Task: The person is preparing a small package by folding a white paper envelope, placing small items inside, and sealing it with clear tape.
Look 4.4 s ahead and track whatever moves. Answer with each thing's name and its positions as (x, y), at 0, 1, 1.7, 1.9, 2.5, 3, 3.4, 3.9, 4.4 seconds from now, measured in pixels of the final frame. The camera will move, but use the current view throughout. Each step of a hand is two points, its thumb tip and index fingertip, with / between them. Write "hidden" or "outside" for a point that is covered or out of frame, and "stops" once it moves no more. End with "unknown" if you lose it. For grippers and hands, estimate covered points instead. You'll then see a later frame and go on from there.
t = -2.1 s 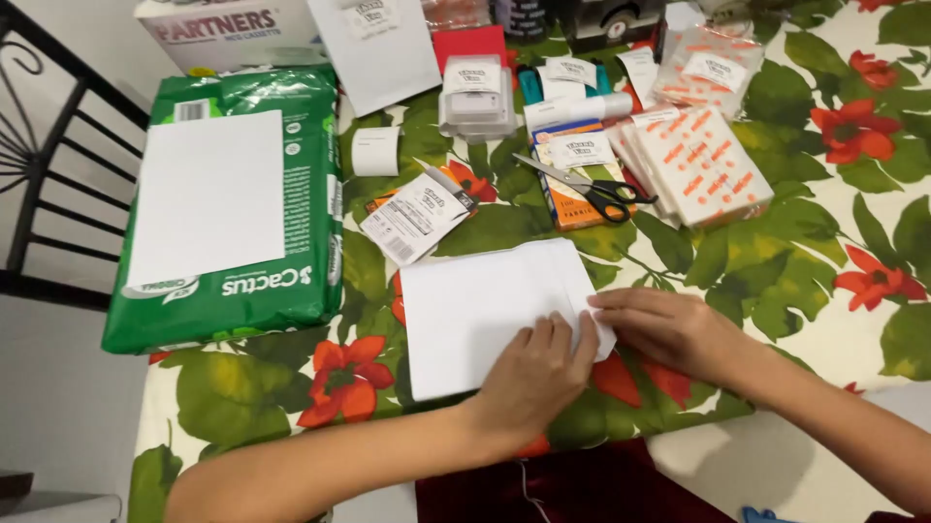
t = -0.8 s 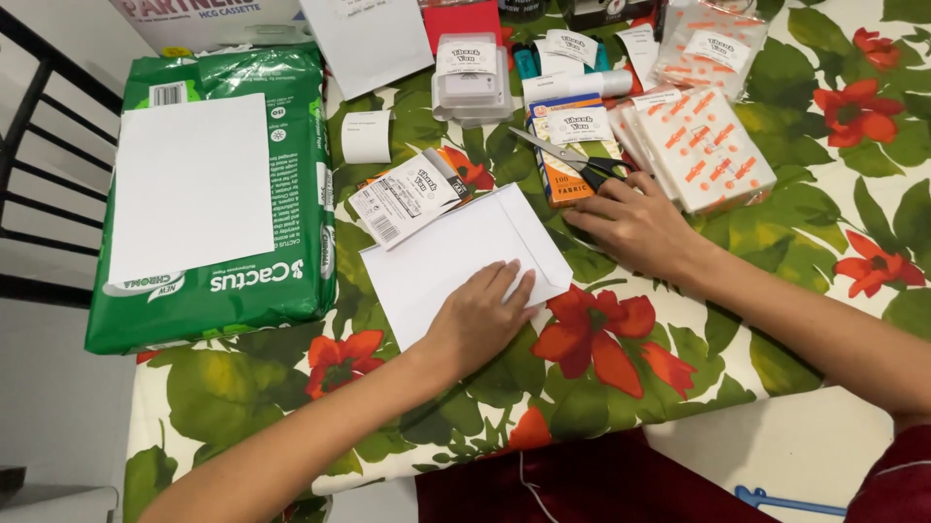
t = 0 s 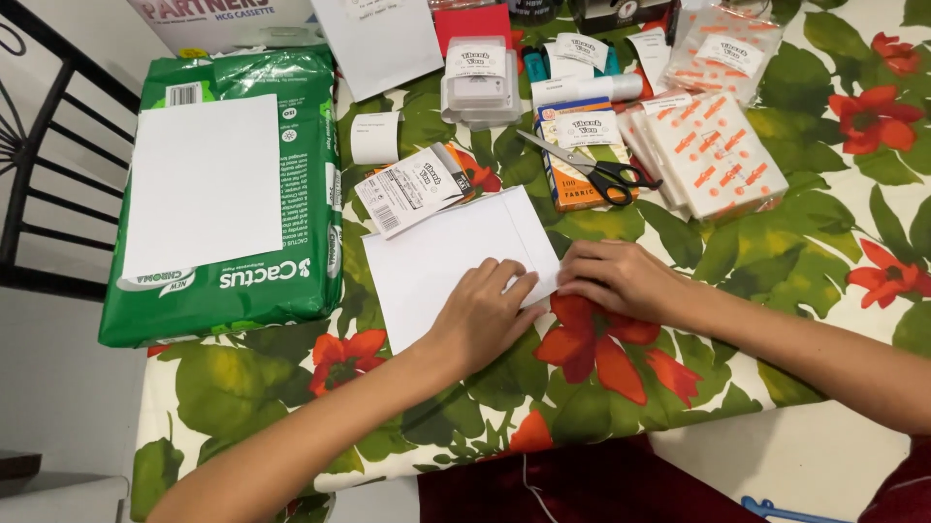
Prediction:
left hand: (537, 306)/(533, 278) (528, 279)/(519, 285) (529, 279)/(514, 286) (527, 278)/(513, 287) (517, 288)/(503, 297) (509, 311)/(510, 301) (498, 300)/(502, 301) (471, 312)/(463, 312) (462, 314)/(453, 314)
right hand: (558, 286)/(561, 285) (556, 281)/(566, 276) (559, 277)/(568, 272) (571, 278)/(568, 262) (557, 327)/(546, 284) (555, 336)/(544, 286) (552, 332)/(547, 285) (532, 351)/(524, 292) (510, 373)/(501, 299)

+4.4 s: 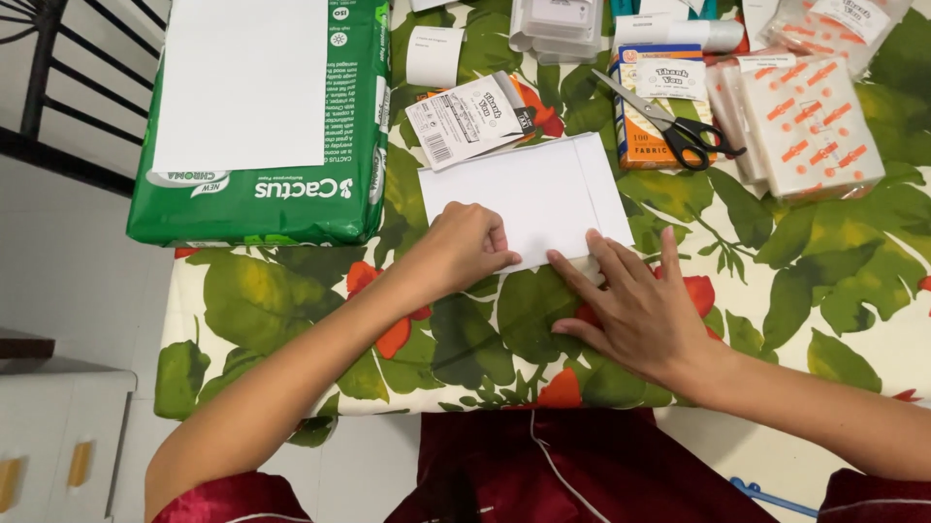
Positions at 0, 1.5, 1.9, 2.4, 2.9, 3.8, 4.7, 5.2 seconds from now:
white paper envelope with thank-you sticker: (525, 208) (525, 204) (526, 204) (528, 205) (528, 202) (589, 166) (665, 51) (694, 21)
left hand: (511, 260)/(500, 259) (604, 370)/(547, 269) (533, 354)/(476, 265) (531, 345)/(492, 265) (510, 327)/(477, 265) (504, 131)/(492, 126) outside outside
right hand: (552, 328)/(554, 250) (548, 333)/(547, 262) (550, 333)/(550, 254) (534, 338)/(525, 255) (632, 301)/(634, 233) (699, 196)/(697, 185) (768, 23)/outside outside

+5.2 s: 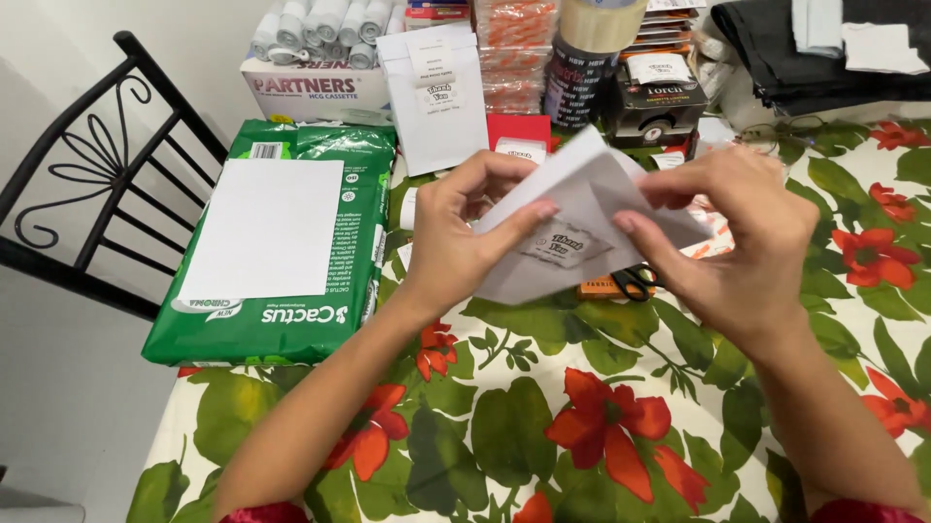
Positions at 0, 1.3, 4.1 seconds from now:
white paper envelope with thank-you sticker: (575, 222) (568, 179) (687, 211)
left hand: (552, 209)/(539, 179) (432, 140)/(484, 152) (532, 212)/(529, 169)
right hand: (618, 209)/(640, 197) (679, 153)/(674, 141) unknown

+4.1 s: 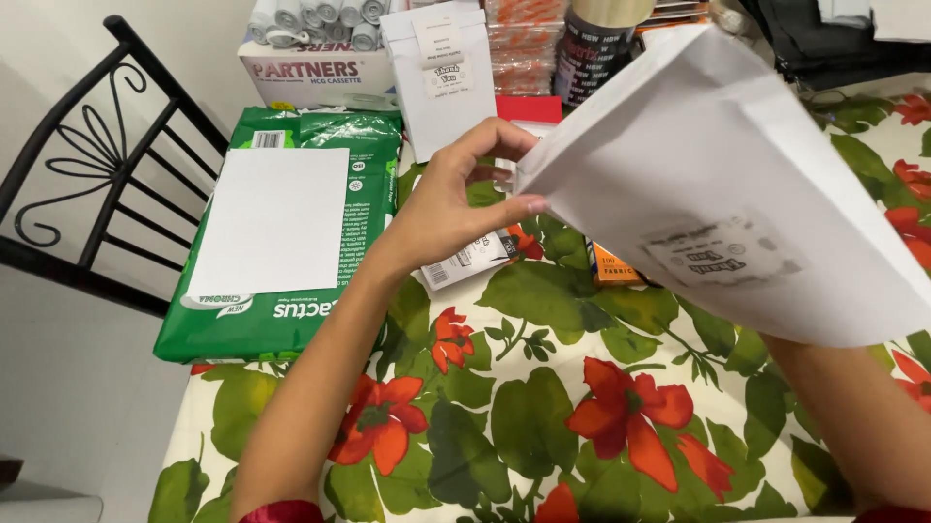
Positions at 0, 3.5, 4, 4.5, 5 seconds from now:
white paper envelope with thank-you sticker: (713, 196) (686, 280) (667, 188) (641, 144) (622, 168)
left hand: (546, 200)/(541, 154) (597, 224)/(597, 205) (510, 150)/(511, 141) (548, 182)/(545, 171) (587, 229)/(587, 220)

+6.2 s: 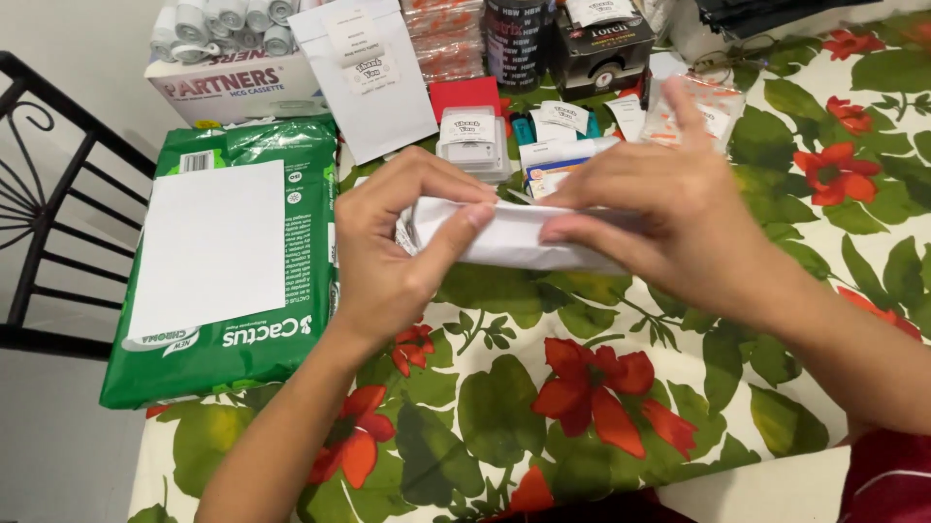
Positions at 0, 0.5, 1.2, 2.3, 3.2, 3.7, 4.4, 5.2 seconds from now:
white paper envelope with thank-you sticker: (531, 235) (550, 235) (526, 224) (517, 264) (495, 239) (523, 225) (519, 183) (478, 164)
left hand: (488, 206)/(487, 205) (447, 233)/(415, 114) (393, 182)/(402, 172) (487, 266)/(489, 239) (440, 231)/(436, 218) (437, 215)/(424, 210) (410, 203)/(377, 130) (324, 141)/(338, 109)
right hand: (547, 243)/(550, 216) (676, 180)/(674, 167) (678, 159)/(678, 136) (561, 264)/(544, 232) (604, 222)/(607, 205) (631, 182)/(645, 151) (654, 146)/(672, 123) (613, 163)/(620, 138)

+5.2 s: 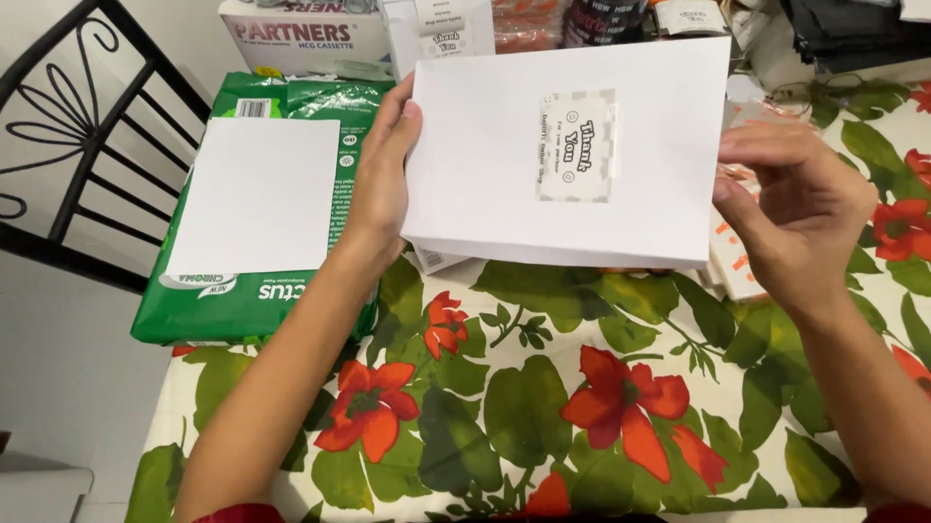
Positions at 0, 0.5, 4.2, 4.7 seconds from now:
white paper envelope with thank-you sticker: (564, 157) (578, 181) (729, 344) (735, 302)
left hand: (410, 107)/(424, 76) (437, 118)/(485, 131) (625, 265)/(661, 205) (636, 276)/(652, 244)
right hand: (711, 179)/(725, 154) (694, 211)/(671, 194) unknown

